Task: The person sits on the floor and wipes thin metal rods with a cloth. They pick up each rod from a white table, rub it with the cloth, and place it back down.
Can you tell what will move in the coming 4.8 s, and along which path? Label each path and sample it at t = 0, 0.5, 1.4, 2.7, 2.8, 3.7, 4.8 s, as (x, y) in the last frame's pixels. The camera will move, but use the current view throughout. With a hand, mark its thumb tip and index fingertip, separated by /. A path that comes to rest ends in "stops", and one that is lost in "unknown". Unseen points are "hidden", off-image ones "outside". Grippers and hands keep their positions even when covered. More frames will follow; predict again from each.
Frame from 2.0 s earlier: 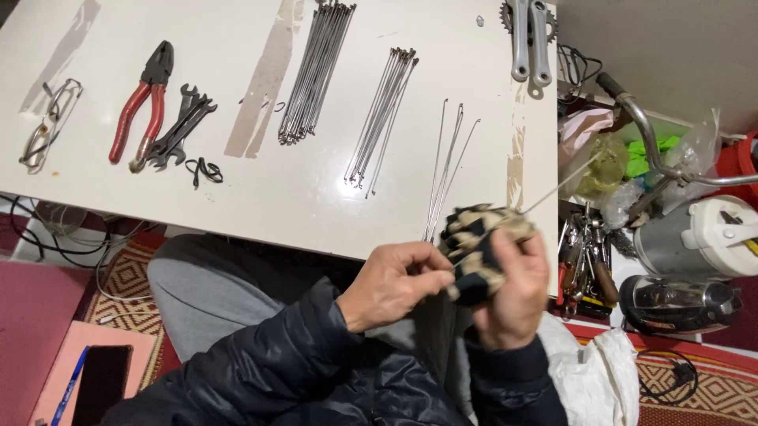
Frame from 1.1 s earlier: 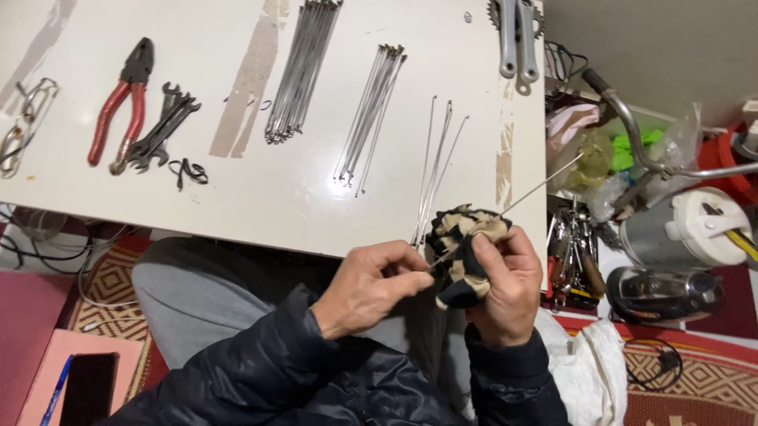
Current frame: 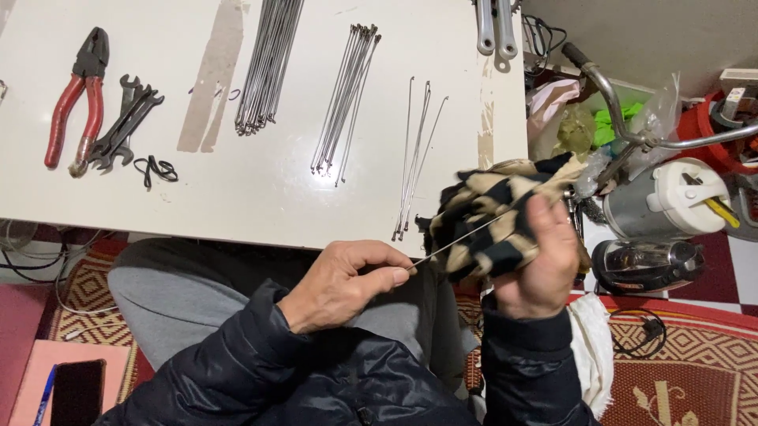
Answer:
black and beige cloth: (497, 219) (492, 221) (495, 223) (476, 236) (456, 246) (457, 245) (505, 233)
thin metal spoke: (488, 224) (459, 235) (428, 245) (512, 218) (516, 208) (512, 207) (494, 246)
left hand: (405, 272)/(418, 268) (374, 281)/(383, 277) (339, 278)/(350, 277) (427, 278)/(434, 272) (435, 263)/(443, 259) (428, 265)/(430, 258) (416, 299)/(421, 303)
right hand: (532, 196)/(521, 171) (552, 206)/(544, 186) (533, 197)/(527, 184) (508, 220)/(506, 203) (475, 233)/(472, 221) (474, 228)/(474, 222) (564, 207)/(553, 208)

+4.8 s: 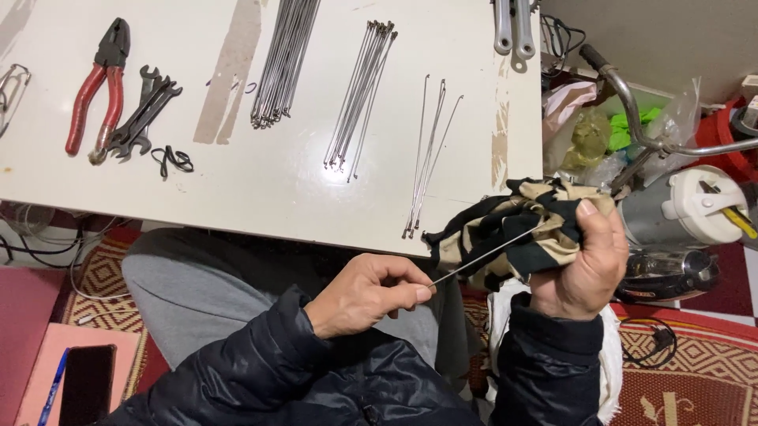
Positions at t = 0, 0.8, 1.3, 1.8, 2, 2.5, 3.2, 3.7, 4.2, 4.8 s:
black and beige cloth: (521, 231) (519, 231) (472, 249) (489, 243) (463, 248) (489, 235) (491, 232) (482, 233) (448, 244) (447, 245)
thin metal spoke: (509, 244) (507, 247) (534, 201) (517, 233) (509, 209) (508, 238) (505, 237) (501, 228) (499, 193) (481, 210)
left hand: (428, 293)/(433, 298) (428, 298)/(426, 302) (458, 284)/(456, 280) (459, 292)/(458, 287) (453, 281)/(449, 280) (450, 295)/(453, 291) (442, 298)/(446, 299) (432, 290)/(441, 293) (429, 272)/(426, 261) (435, 291)/(428, 290)
right hand: (582, 206)/(572, 207) (574, 211)/(568, 197) (492, 240)/(489, 243) (523, 229)/(508, 214) (481, 243)/(487, 259) (531, 219)/(520, 203) (539, 208)/(529, 199) (519, 212)/(506, 200) (459, 231)/(462, 226) (461, 238)/(454, 228)

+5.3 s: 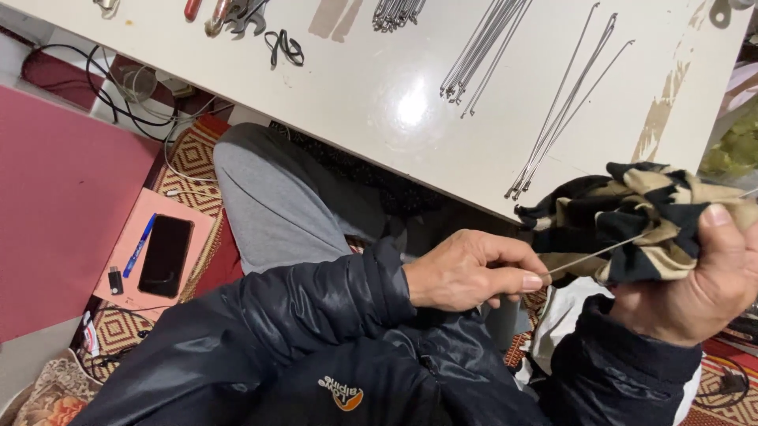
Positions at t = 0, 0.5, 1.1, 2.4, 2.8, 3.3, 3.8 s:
black and beige cloth: (630, 221) (571, 219) (619, 218) (588, 223) (642, 220) (566, 227) (548, 258)
thin metal spoke: (649, 232) (661, 182) (624, 226) (642, 201) (620, 240) (632, 197) (574, 211)
left hand: (536, 281)/(546, 283) (542, 248)/(539, 241) (506, 276)/(512, 275) (516, 261)/(532, 268) (503, 282)/(513, 292) (534, 264)/(540, 266) (553, 131)/(623, 143)
right hand: (710, 211)/(693, 219) (594, 215)/(589, 219) (682, 204)/(673, 185) (623, 213)/(617, 213) (722, 207)/(710, 208) (592, 225)/(585, 195) (555, 248)/(568, 262)

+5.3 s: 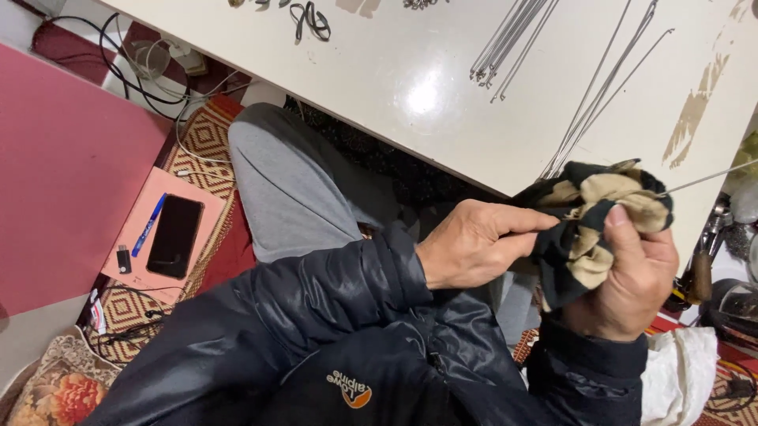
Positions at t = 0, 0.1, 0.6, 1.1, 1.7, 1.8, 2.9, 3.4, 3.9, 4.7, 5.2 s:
black and beige cloth: (592, 225) (604, 226) (646, 208) (621, 218) (573, 210) (571, 214) (674, 205) (601, 207) (687, 203) (637, 207) (646, 204)
thin metal spoke: (657, 195) (657, 200) (621, 219) (693, 183) (649, 168) (654, 170) (628, 214) (680, 172) (632, 213) (665, 191) (665, 192)
left hand: (544, 239)/(565, 222) (534, 246)/(557, 230) (518, 253)/(532, 238) (521, 243)/(533, 234) (507, 236)/(511, 225) (512, 225)/(522, 221) (505, 248)/(514, 267) (532, 231)/(527, 232) (506, 250)/(515, 257) (531, 243)/(537, 248) (524, 243)/(516, 243)
right hand: (617, 208)/(615, 193) (631, 205)/(633, 190) (730, 185)/(737, 167) (659, 195)/(658, 177) (605, 179)/(607, 164) (594, 188)/(595, 175) (753, 182)/outside (632, 194)/(641, 169) outside (690, 186)/(699, 165) (701, 183)/(728, 162)

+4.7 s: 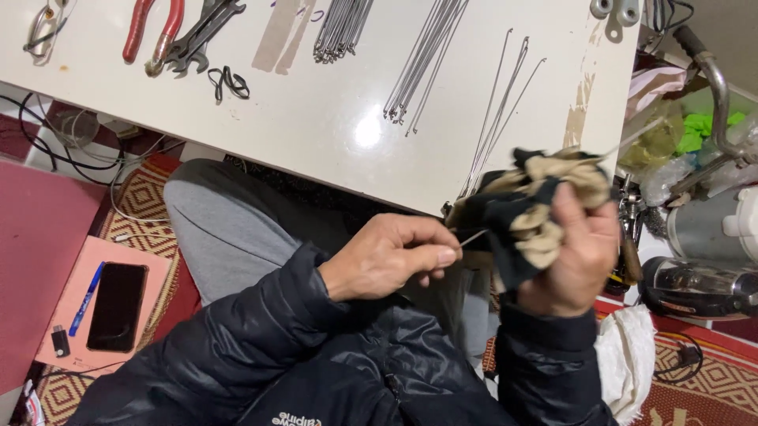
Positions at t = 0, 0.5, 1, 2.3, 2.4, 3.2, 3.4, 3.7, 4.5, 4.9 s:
black and beige cloth: (529, 211) (536, 208) (546, 203) (555, 197) (542, 200) (567, 192) (564, 190) (560, 189) (562, 194) (556, 192)
thin metal spoke: (545, 195) (545, 196) (565, 180) (531, 200) (539, 191) (521, 207) (516, 204) (515, 203) (493, 202) (490, 212)
left hand: (452, 256)/(459, 260) (447, 257)/(440, 258) (455, 246)/(461, 250) (429, 255)/(435, 263) (437, 249)/(441, 253) (422, 261)/(428, 267) (422, 256)/(421, 259) (425, 256)/(423, 258) (405, 250)/(414, 255) (410, 263)/(418, 266)
right hand: (562, 188)/(566, 170) (570, 184)/(585, 165) (583, 170)/(585, 153) (595, 170)/(600, 151) (577, 176)/(589, 160) (619, 161)/(624, 144) (616, 157)/(624, 142) (609, 160)/(621, 138) (621, 163)/(626, 145) (604, 161)/(603, 134)

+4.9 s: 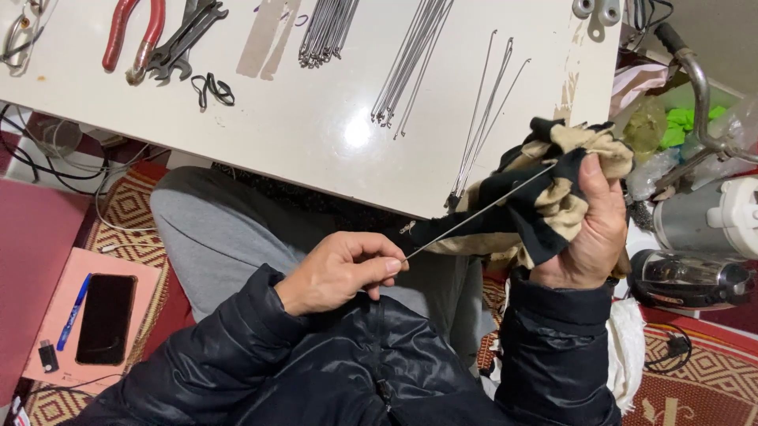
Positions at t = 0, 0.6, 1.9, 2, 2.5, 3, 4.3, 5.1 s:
black and beige cloth: (542, 192) (541, 196) (536, 200) (537, 201) (527, 201) (522, 203) (496, 206) (506, 203)
thin metal spoke: (478, 213) (485, 231) (471, 215) (473, 219) (465, 216) (469, 220) (476, 209) (472, 210)
left hand: (400, 266)/(408, 268) (436, 276)/(443, 276) (415, 253)/(410, 254) (416, 250)/(417, 263) (415, 250)/(405, 255) (419, 260)/(410, 262) (431, 254)/(439, 259) (425, 256)/(422, 250)
right hand: (588, 160)/(586, 134) (572, 164)/(556, 151) (569, 167)/(556, 145) (575, 170)/(561, 143) (559, 167)/(542, 147) (550, 169)/(536, 151) (505, 177)/(498, 156) (534, 172)/(521, 166)

